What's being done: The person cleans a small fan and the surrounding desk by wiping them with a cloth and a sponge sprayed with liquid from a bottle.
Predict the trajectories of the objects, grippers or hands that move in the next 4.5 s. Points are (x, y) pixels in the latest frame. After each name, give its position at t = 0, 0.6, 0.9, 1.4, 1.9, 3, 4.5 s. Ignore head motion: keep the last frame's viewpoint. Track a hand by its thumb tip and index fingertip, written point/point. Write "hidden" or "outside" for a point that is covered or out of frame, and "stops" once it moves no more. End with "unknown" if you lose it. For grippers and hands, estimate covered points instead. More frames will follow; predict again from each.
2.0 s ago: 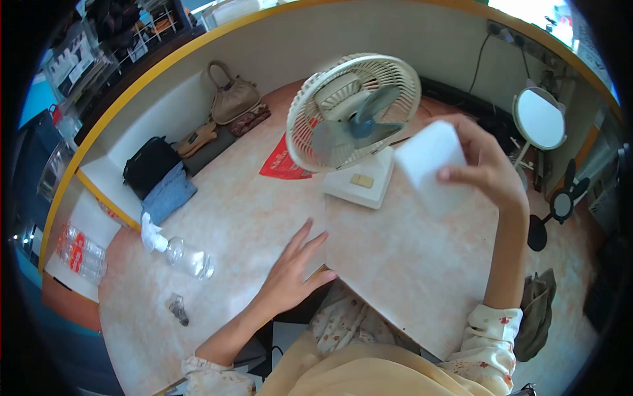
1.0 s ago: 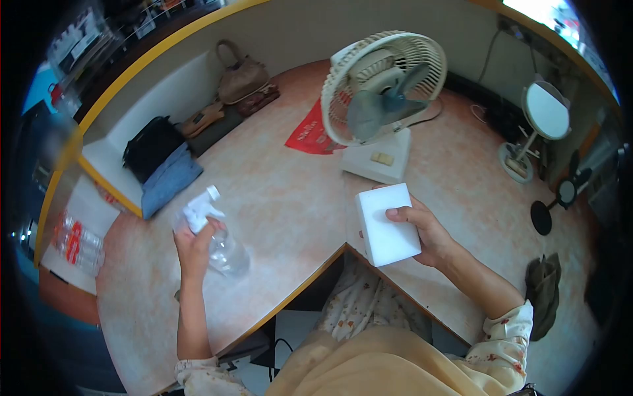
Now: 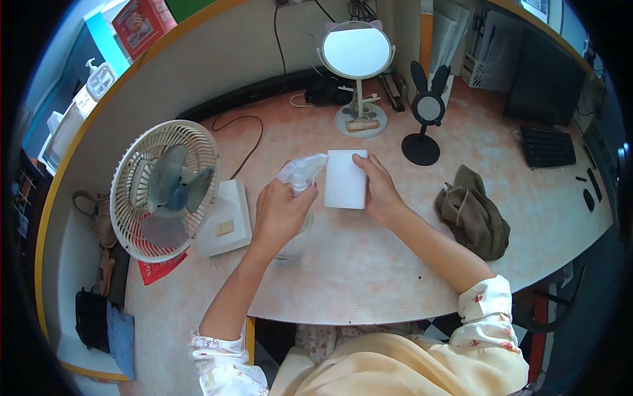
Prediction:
clear spray bottle with white trigger: (296, 213) (295, 208) (295, 209) (293, 204) (292, 207) (291, 208) (208, 308)
left hand: (312, 189)/(309, 176) (311, 181)/(304, 180) (311, 184)/(306, 177) (312, 177)/(304, 162) (313, 181)/(302, 165) (318, 183)/(304, 165) (207, 303)/(191, 285)
right hand: (356, 156)/(352, 157) (359, 151)/(354, 152) (360, 149)/(355, 150) (359, 151)/(354, 150) (360, 149)/(354, 149) (360, 149)/(352, 148) (366, 148)/(349, 149)

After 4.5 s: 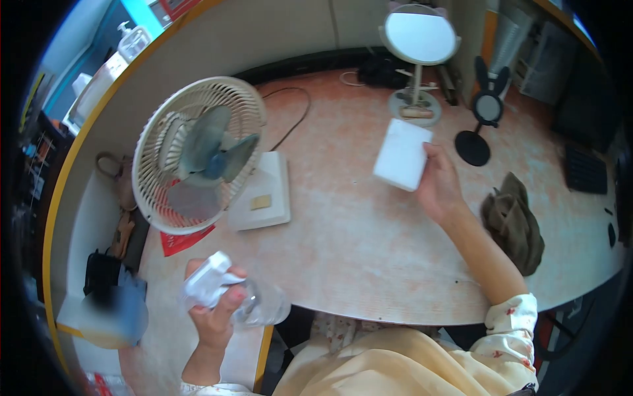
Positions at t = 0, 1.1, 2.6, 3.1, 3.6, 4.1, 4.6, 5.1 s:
white rectangular sponge: (403, 154) (310, 175) (230, 211) (205, 204) (222, 217) (239, 214) (194, 209) (204, 218)
clear spray bottle with white trigger: (240, 298) (168, 296) stops
left hand: (238, 290)/(220, 266) (141, 288)/(133, 284) (157, 232)/(180, 198) (158, 236)/(182, 201) (160, 235)/(185, 196) (156, 239)/(180, 196) (150, 241)/(176, 202) (154, 239)/(178, 203)
right hand: (429, 138)/(409, 136) (331, 142)/(294, 154) (238, 237)/(220, 207) (206, 232)/(199, 197) (225, 247)/(223, 206) (247, 242)/(231, 216) (208, 231)/(185, 219) (223, 235)/(195, 230)

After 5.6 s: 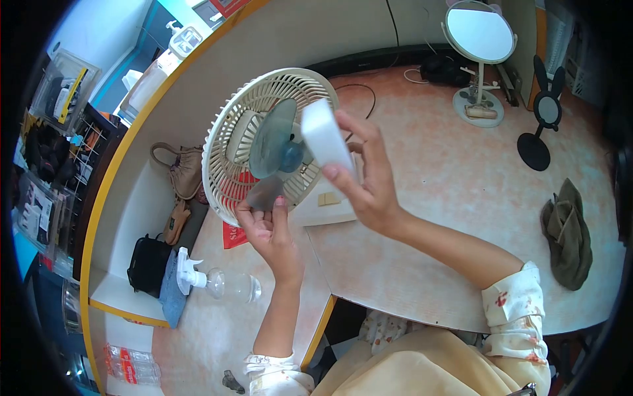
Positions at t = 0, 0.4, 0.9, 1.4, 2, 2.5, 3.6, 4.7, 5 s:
white rectangular sponge: (326, 139) (284, 139) (255, 175) (309, 144) (296, 223) (293, 201) (319, 115) (314, 162) (335, 123)
right hand: (327, 170)/(341, 117) (276, 167)/(297, 109) (273, 210)/(251, 172) (309, 176)/(323, 120) (301, 243)/(304, 193) (297, 198)/(298, 167) (327, 102)/(315, 89) (341, 190)/(324, 151) (353, 100)/(335, 99)

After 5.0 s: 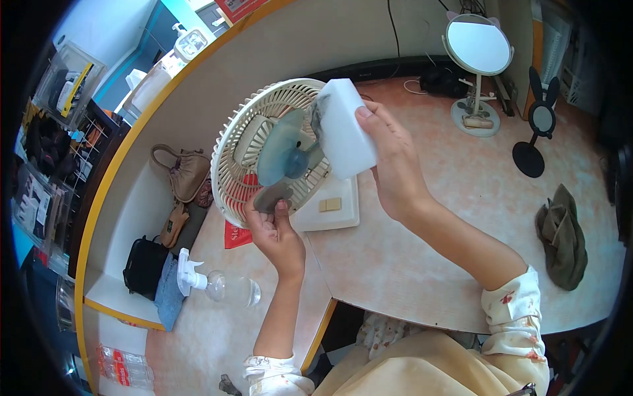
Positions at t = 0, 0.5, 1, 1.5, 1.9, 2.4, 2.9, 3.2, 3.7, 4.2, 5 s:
white rectangular sponge: (344, 129) (342, 141) (312, 175) (290, 179) (300, 202) (332, 152) (266, 185) (283, 239) (348, 245) (348, 194) (338, 112)
left hand: (280, 199)/(264, 188) (281, 200)/(264, 189) (282, 200)/(267, 187) (283, 204)/(267, 187) (292, 204)/(273, 190) (281, 201)/(268, 188) (285, 210)/(264, 193) (286, 210)/(262, 191) (333, 253)/(280, 215) (336, 228)/(299, 199) (278, 164)/(266, 152)
right hand: (362, 108)/(344, 106) (363, 114)/(342, 121) (325, 162)/(315, 150) (306, 209)/(301, 160) (319, 234)/(300, 199) (339, 171)/(350, 120) (270, 221)/(272, 170) (303, 272)/(280, 232) (385, 268)/(364, 247) (363, 229)/(364, 170) (337, 110)/(349, 98)

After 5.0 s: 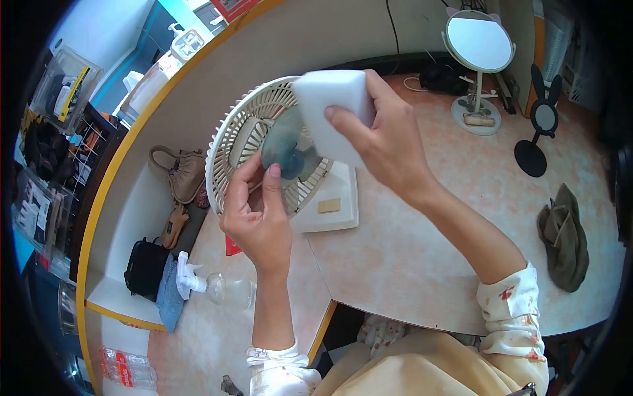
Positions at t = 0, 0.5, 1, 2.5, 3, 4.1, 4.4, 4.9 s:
white rectangular sponge: (334, 114) (332, 117) (319, 133) (316, 171) (360, 173) (326, 192) (321, 189) (346, 189)
left hand: (273, 168)/(261, 156) (272, 181)/(256, 168) (266, 184)/(255, 169) (257, 187)/(251, 174) (253, 202)/(232, 174) (265, 223)/(242, 205) stops
right hand: (332, 111)/(346, 98) (330, 118)/(344, 106) (315, 138)/(333, 114) (315, 199)/(322, 157) (360, 184)/(370, 160) (327, 214)/(333, 180) (327, 208)/(330, 181) (349, 207)/(350, 177)

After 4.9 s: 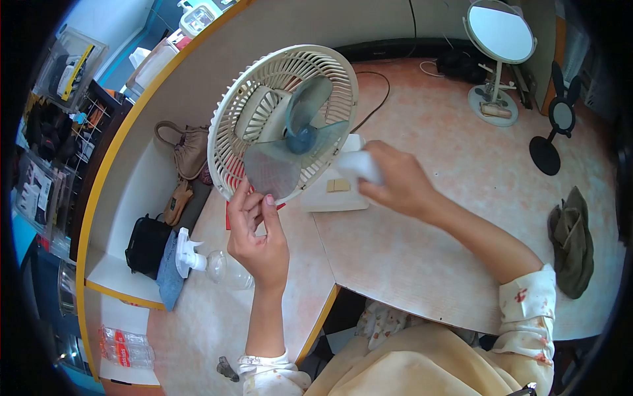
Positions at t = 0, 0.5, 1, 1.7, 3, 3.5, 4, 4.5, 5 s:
white rectangular sponge: (358, 167) (419, 194) (419, 194) (419, 194) (419, 194) (419, 194) (374, 182) (408, 191) (444, 201)
olive-brown cloth: (571, 243) (571, 243) (569, 246) (369, 320) (372, 296) (355, 251) (343, 253) (387, 257) (369, 261)
small white desk fan with blue blades: (289, 132) (290, 130) (289, 134) (289, 134) (289, 134) (289, 134) (287, 136) (299, 135) (303, 136)
left hand: (269, 199)/(246, 181) (289, 192)/(233, 162) (359, 270)/(295, 253) (350, 276)/(338, 257) (368, 272)/(363, 256) (298, 213)/(298, 198) (297, 216)/(299, 198) (308, 218)/(304, 201) (310, 220)/(308, 204)
right hand: (361, 187)/(363, 155) (483, 183)/(488, 166) (577, 246)/(587, 242) (419, 284)/(394, 258) (392, 302)/(382, 259) (358, 207)/(361, 200) (311, 216)/(314, 209) (435, 195)/(421, 183) (357, 219)/(350, 214)

